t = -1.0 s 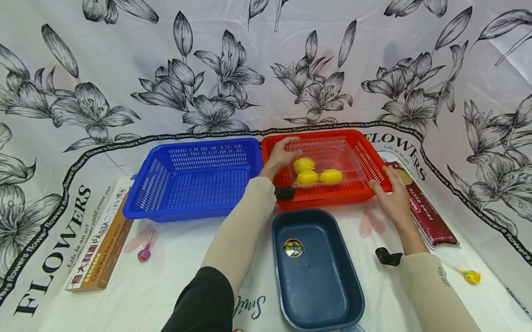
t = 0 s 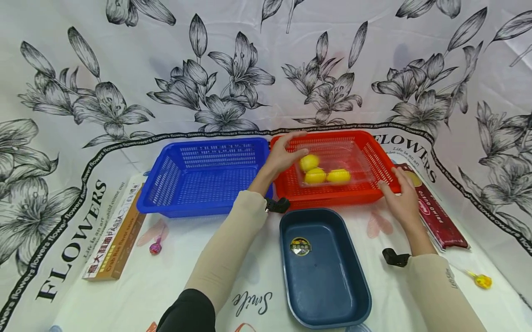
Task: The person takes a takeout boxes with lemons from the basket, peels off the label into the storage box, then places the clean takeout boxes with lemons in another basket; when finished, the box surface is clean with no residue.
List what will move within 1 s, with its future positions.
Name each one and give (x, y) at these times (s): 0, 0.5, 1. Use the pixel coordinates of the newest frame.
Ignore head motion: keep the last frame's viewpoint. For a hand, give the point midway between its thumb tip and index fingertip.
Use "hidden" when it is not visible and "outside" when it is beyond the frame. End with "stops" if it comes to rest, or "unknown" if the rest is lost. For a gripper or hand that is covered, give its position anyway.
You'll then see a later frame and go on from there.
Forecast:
left hand: (302, 140) (281, 155) (256, 172)

